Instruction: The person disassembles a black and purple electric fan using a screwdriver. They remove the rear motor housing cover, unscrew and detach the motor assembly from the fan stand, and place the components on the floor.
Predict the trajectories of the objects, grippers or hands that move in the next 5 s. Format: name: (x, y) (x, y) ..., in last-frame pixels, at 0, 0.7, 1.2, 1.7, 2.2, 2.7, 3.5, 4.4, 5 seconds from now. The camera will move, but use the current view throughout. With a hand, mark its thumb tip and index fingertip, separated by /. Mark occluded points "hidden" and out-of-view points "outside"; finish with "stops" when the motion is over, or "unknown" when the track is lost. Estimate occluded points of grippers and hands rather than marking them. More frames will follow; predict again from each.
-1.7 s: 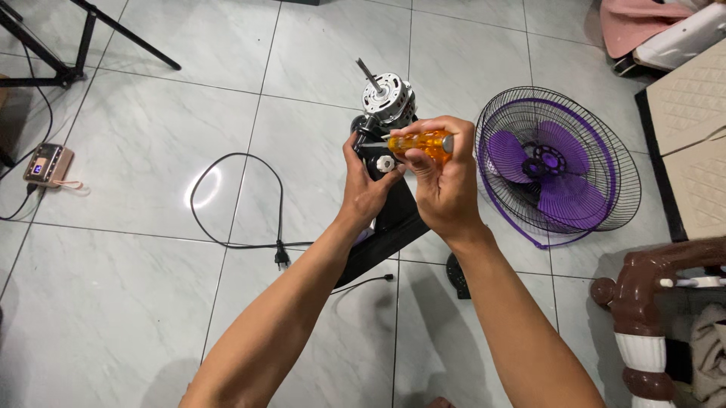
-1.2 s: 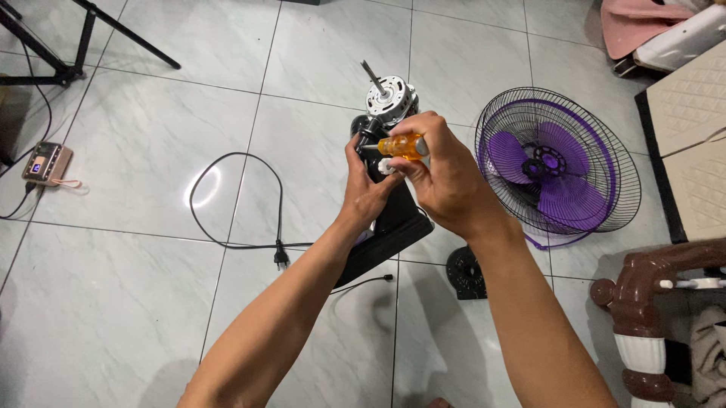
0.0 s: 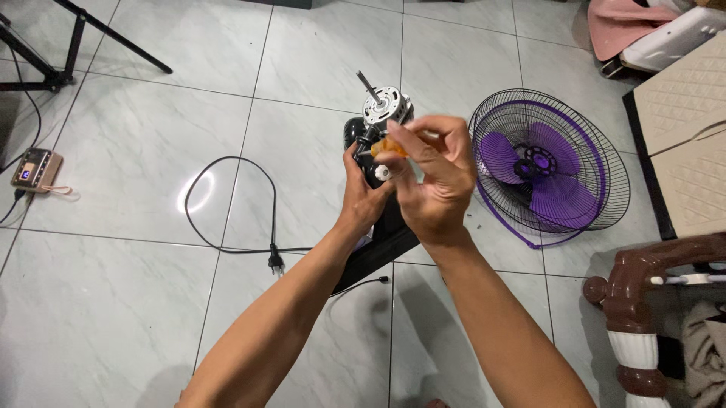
orange-handled screwdriver: (387, 148) (380, 150) (388, 152) (398, 139) (428, 147) (416, 147) (404, 149) (409, 149) (475, 137)
black and purple fan stand: (385, 232) (381, 229) (382, 231) (379, 225) (405, 231) (399, 229) (393, 240) (390, 243) (377, 240)
silver fan motor: (387, 109) (384, 109) (380, 112) (373, 111) (409, 121) (398, 120) (390, 127) (395, 130) (380, 138)
left hand: (400, 176)/(362, 141) (400, 173)/(361, 142) (400, 178)/(364, 142) (395, 177)/(357, 142) (420, 184)/(381, 146) (414, 184)/(377, 148) (411, 189)/(374, 154) (407, 191)/(375, 157) (390, 197)/(357, 165)
right hand: (377, 155)/(385, 129) (373, 164)/(379, 141) (382, 137)/(386, 122) (407, 140)/(404, 122) (431, 153)/(442, 128) (430, 150)/(425, 135) (417, 152)/(410, 134) (394, 156)/(425, 121) (475, 133)/(543, 111)

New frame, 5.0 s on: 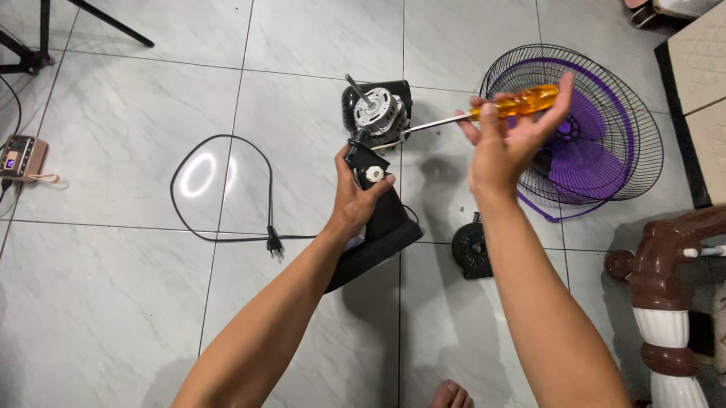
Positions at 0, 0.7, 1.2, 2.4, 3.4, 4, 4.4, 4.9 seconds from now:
orange-handled screwdriver: (485, 111) (466, 148) (453, 155) (451, 160) stops
black and purple fan stand: (380, 227) (370, 222) (371, 221) (371, 223) (372, 228) (377, 239) (380, 246) (382, 249)
silver fan motor: (380, 114) (363, 117) (363, 118) (363, 116) (372, 117) (409, 124) (419, 135) (424, 138)
left hand: (393, 180)/(356, 146) (377, 177)/(340, 147) (379, 178)/(339, 149) (378, 178)/(340, 150) (382, 183)/(345, 150) (400, 202)/(374, 154) (407, 211)/(380, 159) (410, 215)/(384, 161)
right hand: (486, 105)/(566, 77) (460, 156)/(497, 150) (443, 157)/(476, 159) (449, 156)/(451, 147) (445, 130)/(449, 122) (410, 154)/(411, 98) (409, 158)/(408, 117) (418, 159)/(414, 124)

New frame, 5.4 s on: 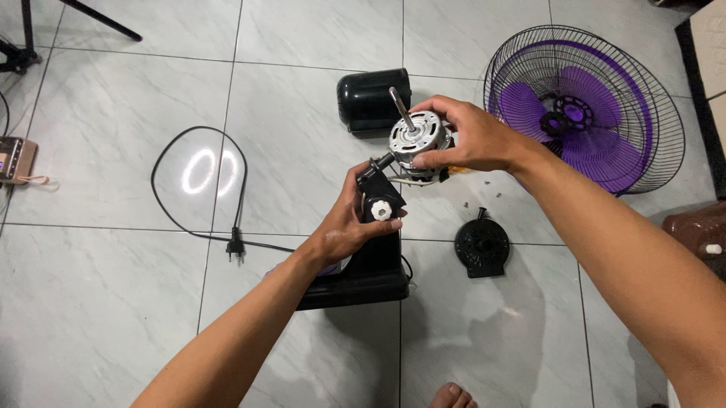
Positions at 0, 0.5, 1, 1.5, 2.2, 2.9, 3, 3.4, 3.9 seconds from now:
black and purple fan stand: (372, 262) (371, 267) (370, 271) (373, 270) (373, 274) (367, 278) (366, 277) stops
silver fan motor: (419, 141) (423, 150) (424, 156) (427, 153) (428, 152) (425, 162) (421, 163) (410, 177) (403, 183)
left hand: (402, 225)/(376, 162) (402, 232)/(382, 171) (401, 236)/(381, 178) (402, 236)/(381, 178) (393, 241)/(399, 195) (391, 237)/(399, 191) (391, 237)/(397, 196) (390, 235)/(391, 205) (385, 227)/(394, 215)
right hand: (416, 168)/(410, 120) (423, 172)/(412, 129) (424, 176)/(412, 136) (427, 175)/(416, 135) (428, 176)/(417, 135) (423, 183)/(413, 145) (423, 184)/(412, 145) (411, 193)/(400, 158) (404, 198)/(392, 170)

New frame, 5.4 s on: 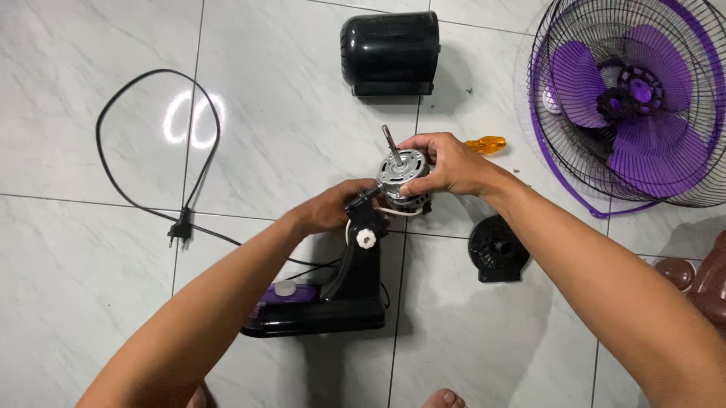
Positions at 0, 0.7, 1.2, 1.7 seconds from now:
black and purple fan stand: (349, 289) (353, 297) (355, 302) (343, 302)

